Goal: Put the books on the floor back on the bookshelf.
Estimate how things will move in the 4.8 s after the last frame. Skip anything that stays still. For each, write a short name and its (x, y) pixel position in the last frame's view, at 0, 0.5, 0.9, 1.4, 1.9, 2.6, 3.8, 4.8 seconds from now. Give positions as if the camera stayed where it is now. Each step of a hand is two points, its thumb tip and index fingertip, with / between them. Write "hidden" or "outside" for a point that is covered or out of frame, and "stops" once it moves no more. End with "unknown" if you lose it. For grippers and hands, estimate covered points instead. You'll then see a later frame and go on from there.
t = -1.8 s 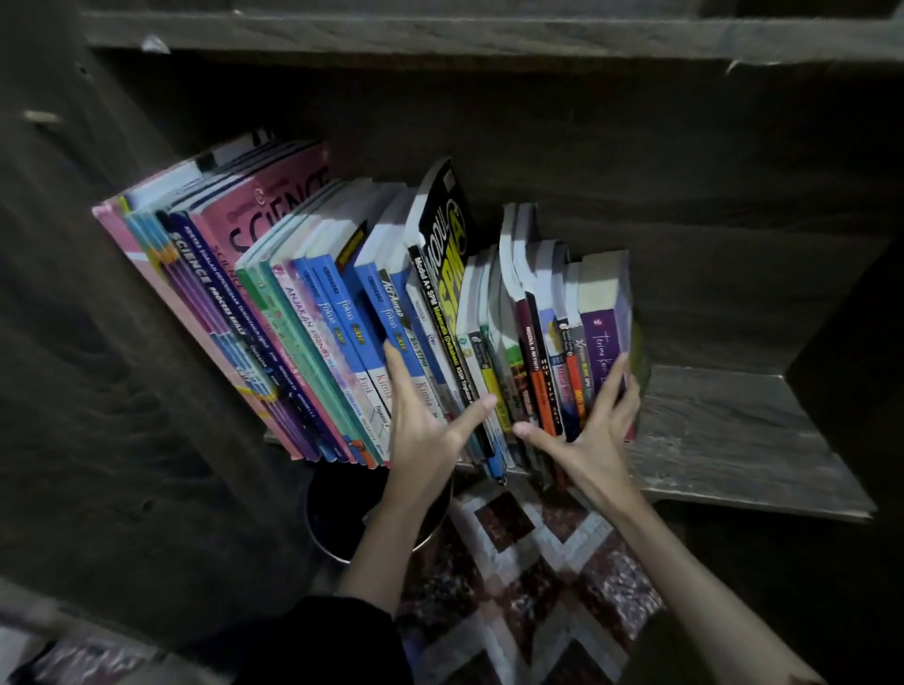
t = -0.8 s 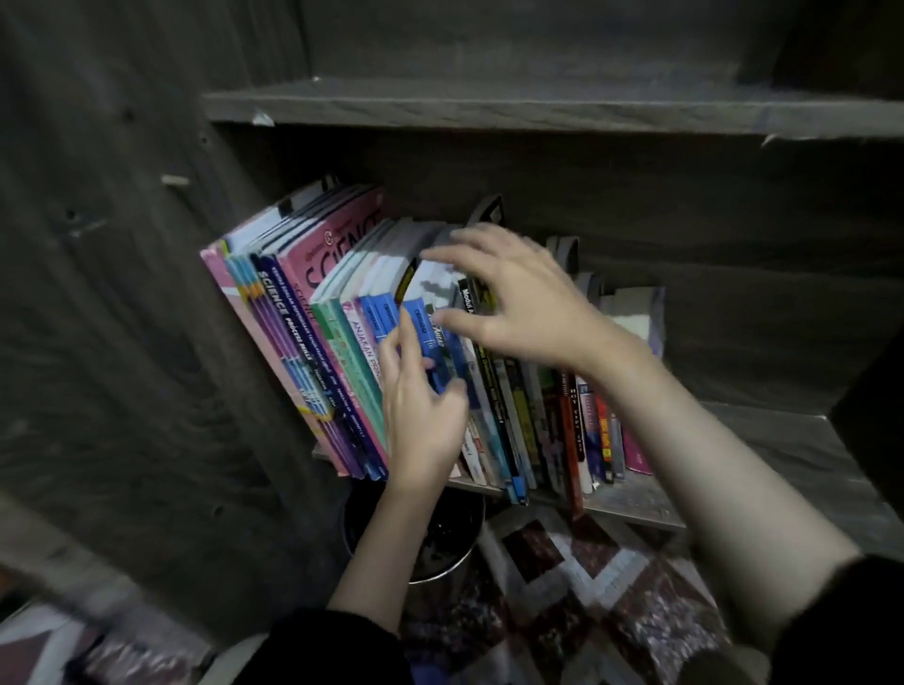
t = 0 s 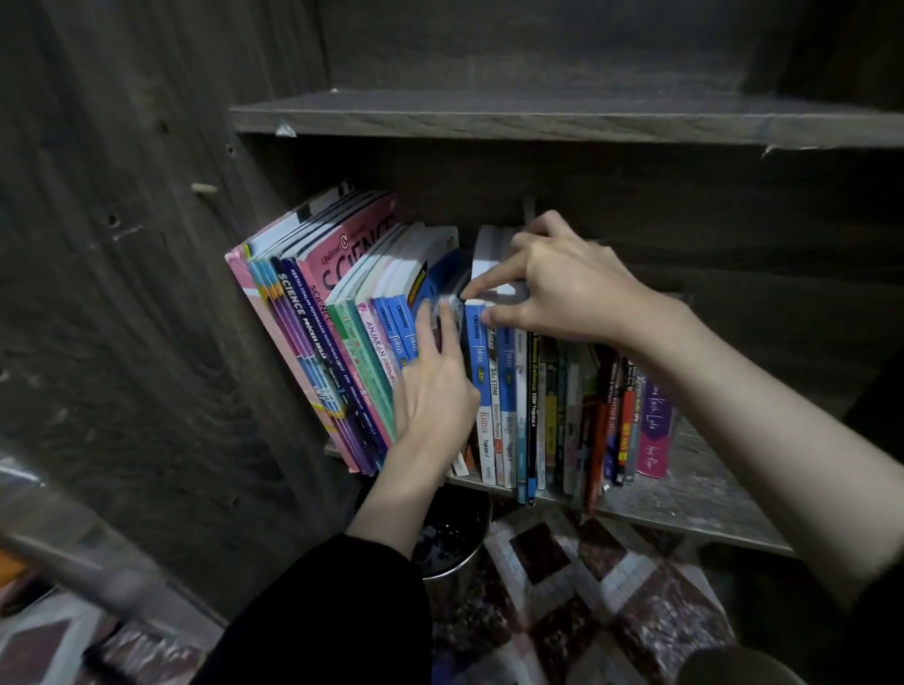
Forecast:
small yellow illustrated books: (452, 314) (452, 311) (450, 311) (446, 350) (451, 427) (426, 566) (676, 385) (641, 383)
left hand: (452, 372)/(436, 290) (459, 372)/(439, 292) (447, 374)/(434, 304) (451, 373)/(439, 377) (431, 401)/(425, 379) (428, 450)/(426, 387) (696, 410)/(675, 342) (559, 405)/(461, 354)
right hand: (471, 309)/(450, 280) (473, 309)/(449, 279) (474, 311)/(450, 279) (476, 310)/(449, 280) (463, 308)/(439, 280) (421, 314)/(395, 289) (666, 468)/(684, 425) (598, 465)/(642, 394)

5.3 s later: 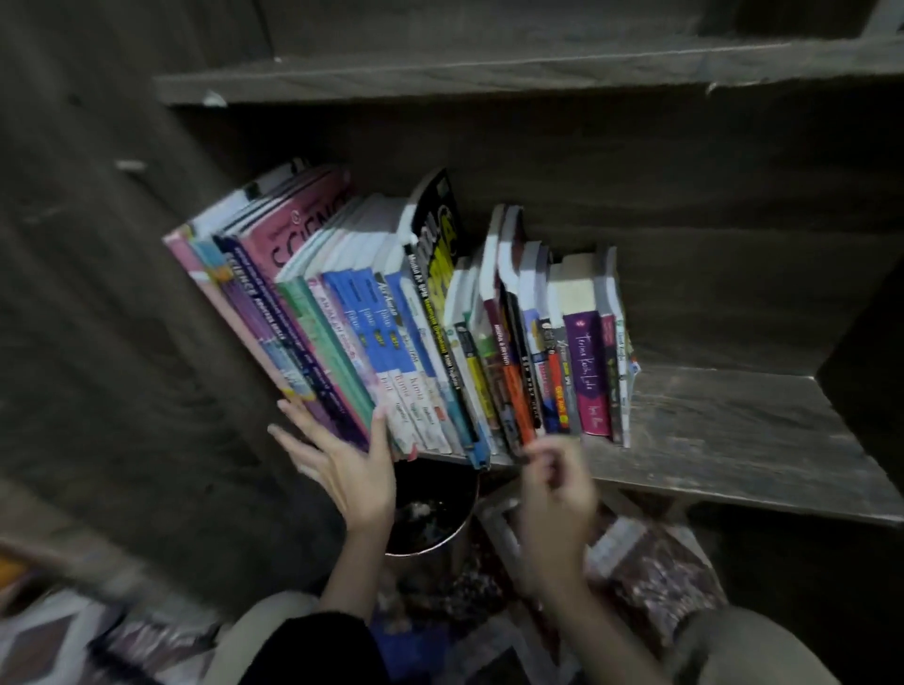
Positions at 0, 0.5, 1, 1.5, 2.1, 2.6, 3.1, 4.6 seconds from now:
left hand: (380, 405)/(285, 403) (380, 425)/(294, 377) (335, 426)/(294, 372) (443, 411)/(364, 361) (396, 382)/(346, 339) (440, 365)/(374, 251) (380, 335)/(358, 230) (300, 327)/(284, 243)
right hand: (535, 464)/(524, 451) (370, 494)/(395, 437) (360, 478)/(363, 439) (439, 487)/(481, 426) (396, 488)/(445, 412) (482, 393)/(539, 313) (441, 320)/(453, 224) (404, 315)/(382, 209)

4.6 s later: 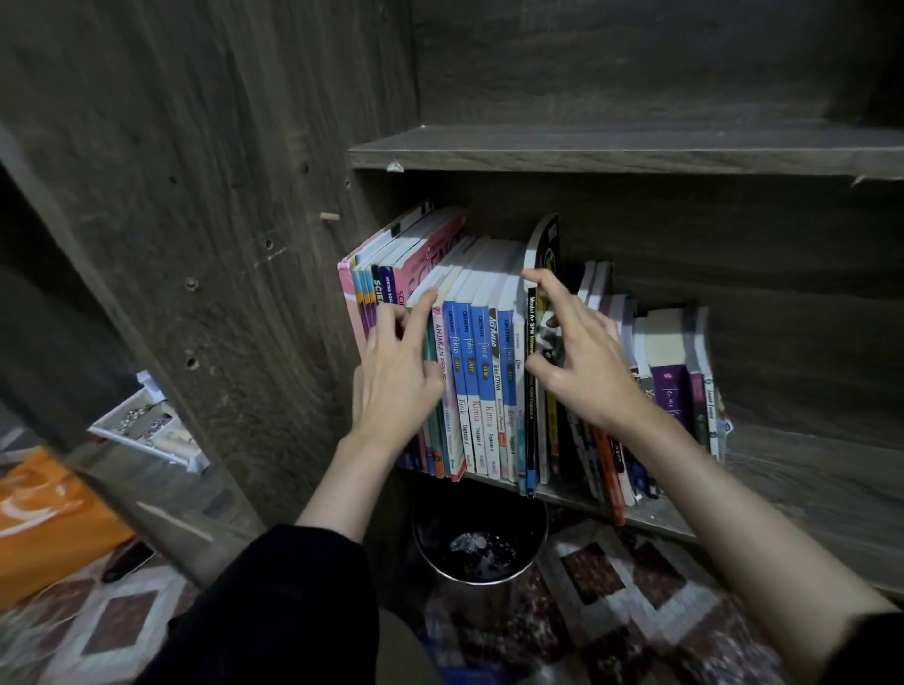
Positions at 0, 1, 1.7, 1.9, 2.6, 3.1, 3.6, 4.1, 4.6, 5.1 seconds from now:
teal PBD Plus Fizik book: (520, 388) (524, 375) (514, 426) (487, 487) (383, 568) (364, 585) (343, 513) (408, 482) (452, 420) (443, 387)
left hand: (428, 355)/(425, 283) (502, 376)/(514, 305) (510, 435)/(501, 355) (470, 458)/(483, 365) (377, 480)/(400, 385) (372, 450)/(383, 341) (310, 389)/(321, 289) (377, 300)/(387, 205) (441, 360)/(448, 283) (481, 505)/(430, 441)
right hand: (528, 354)/(523, 262) (549, 365)/(525, 267) (549, 366)/(527, 265) (547, 364)/(524, 266) (476, 350)/(451, 283) (494, 351)/(468, 288) (501, 351)/(470, 284) (503, 348)/(474, 286) (497, 351)/(471, 285) (495, 358)/(466, 286)

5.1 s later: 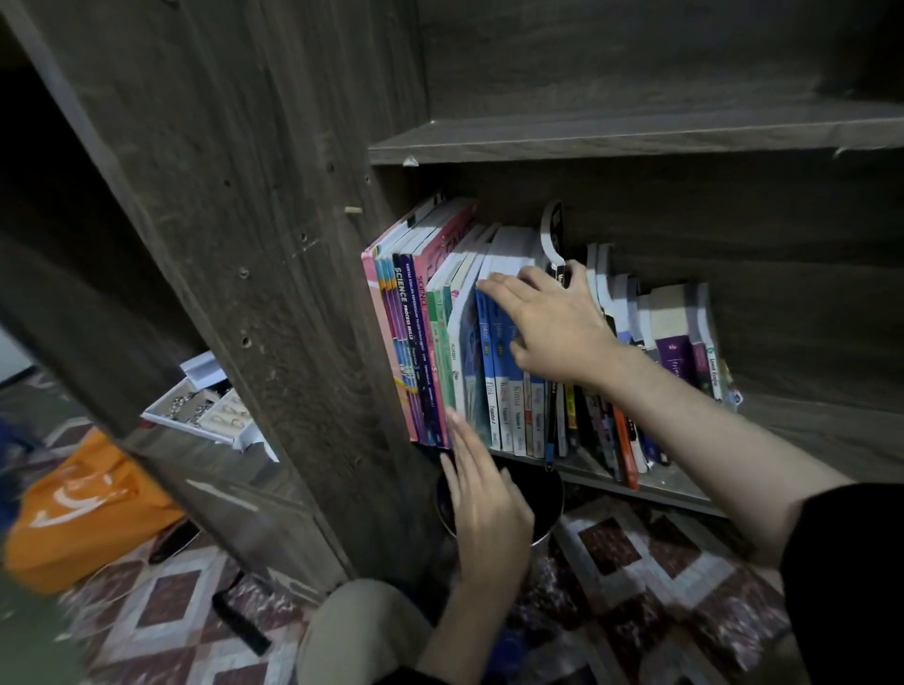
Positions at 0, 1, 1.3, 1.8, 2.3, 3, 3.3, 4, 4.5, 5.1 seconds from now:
teal PBD Plus Fizik book: (465, 353) (470, 352) (490, 392) stops
black Modul SPM book: (554, 247) (554, 247) (554, 247) (552, 310) (545, 318) (543, 373) (525, 395) (534, 410) (399, 484) (374, 464)
left hand: (501, 469)/(452, 411) (520, 438)/(474, 375) (514, 338)/(510, 285) (555, 316)/(550, 240) (553, 317)/(534, 252) (533, 366)/(523, 281) (506, 371)/(507, 284) (522, 384)/(517, 293) (378, 427)/(373, 333) (358, 399)/(351, 310)
right hand: (509, 335)/(480, 270) (510, 339)/(479, 286) (579, 324)/(577, 265) (571, 338)/(554, 304) (576, 346)/(556, 308) (578, 349)/(561, 314) (551, 363)/(547, 308) (553, 351)/(556, 298) (538, 334)/(539, 285) (453, 329)/(431, 272)

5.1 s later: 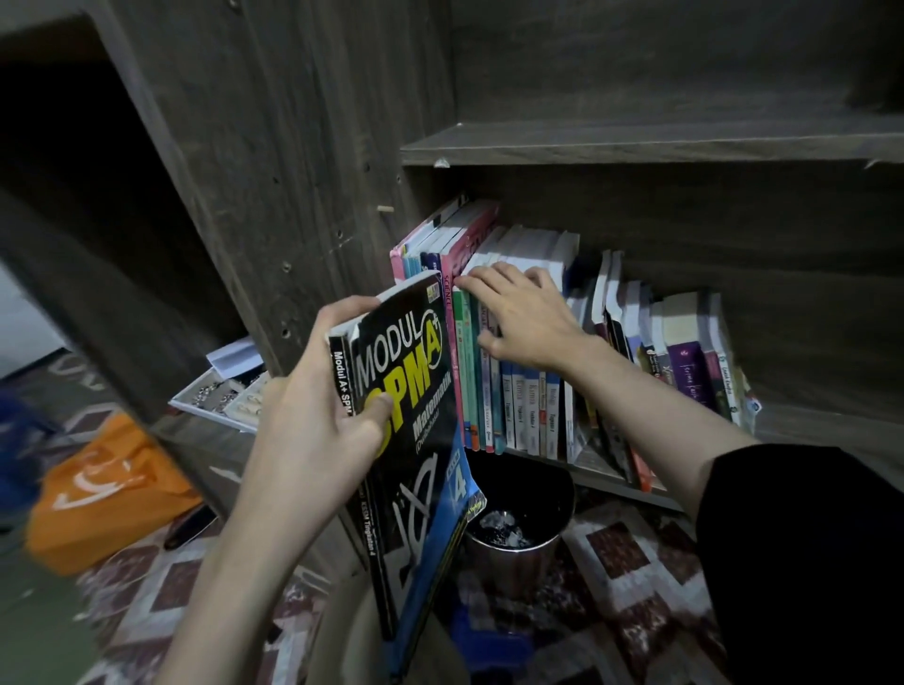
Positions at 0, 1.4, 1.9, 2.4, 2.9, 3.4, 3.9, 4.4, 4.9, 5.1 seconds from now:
black Modul SPM book: (412, 452) (438, 362) (447, 335) (454, 383) (462, 384) (476, 338) (462, 334) (454, 337) (461, 329) (460, 325)
left hand: (393, 391)/(393, 305) (423, 301)/(455, 214) (434, 276)/(464, 173) (439, 349)/(464, 262) (442, 348)/(455, 269) (465, 327)/(464, 255) (475, 337)/(440, 266) (504, 464)/(445, 406) (518, 430)/(452, 371) (520, 417)/(458, 376)
right hand: (476, 328)/(456, 271) (498, 331)/(480, 280) (497, 332)/(481, 279) (496, 332)/(480, 280) (518, 336)/(496, 287) (517, 338)/(497, 287) (495, 336)/(474, 279) (492, 339)/(472, 277) stops

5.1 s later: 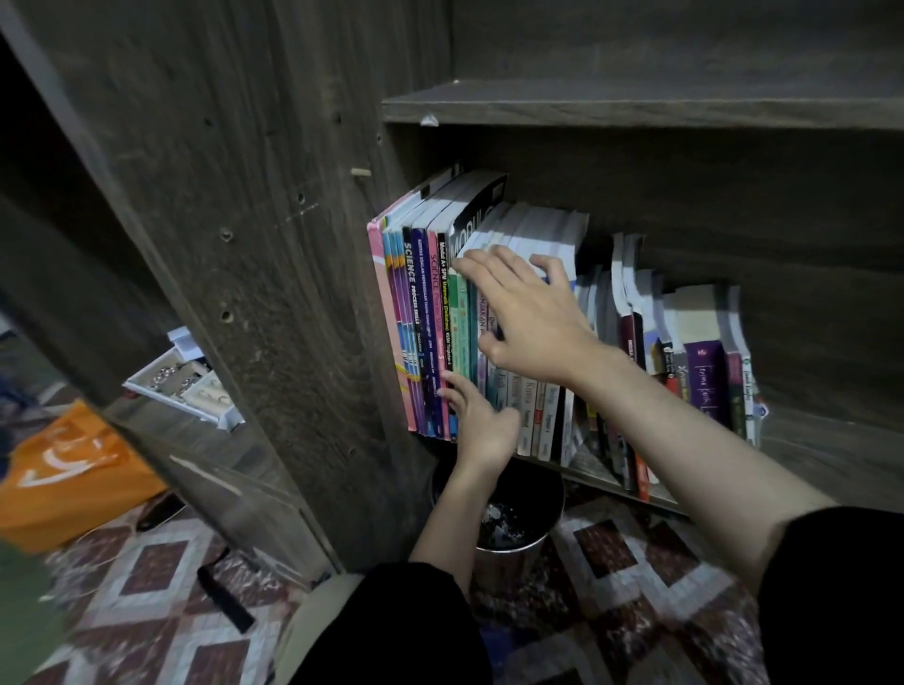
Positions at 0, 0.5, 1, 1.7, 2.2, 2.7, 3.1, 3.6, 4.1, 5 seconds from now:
small yellow illustrated books: (742, 373) (742, 373) (742, 373) (742, 373) (742, 373) (772, 371) (779, 373) (787, 382) (775, 386) (775, 386)
maroon and orange SPM book: (630, 342) (630, 342) (630, 342) (630, 342) (630, 342) (689, 366) (695, 365) (705, 369) (734, 384) (700, 394)
left hand: (510, 414)/(444, 366) (460, 391)/(397, 351) (491, 392)/(418, 352) (557, 433)/(542, 386) (616, 422)/(603, 349) (664, 395)/(610, 309) (657, 382)/(624, 297) (647, 351)/(627, 282) (665, 373)/(648, 305) (630, 411)/(591, 331)
right hand: (478, 329)/(457, 250) (484, 322)/(463, 240) (590, 402)/(676, 341) (596, 404)/(652, 368) (622, 391)/(671, 372) (639, 443)/(771, 391) (623, 432)/(756, 377) (652, 397)/(729, 337) (682, 396)/(719, 319) (646, 421)/(681, 326)

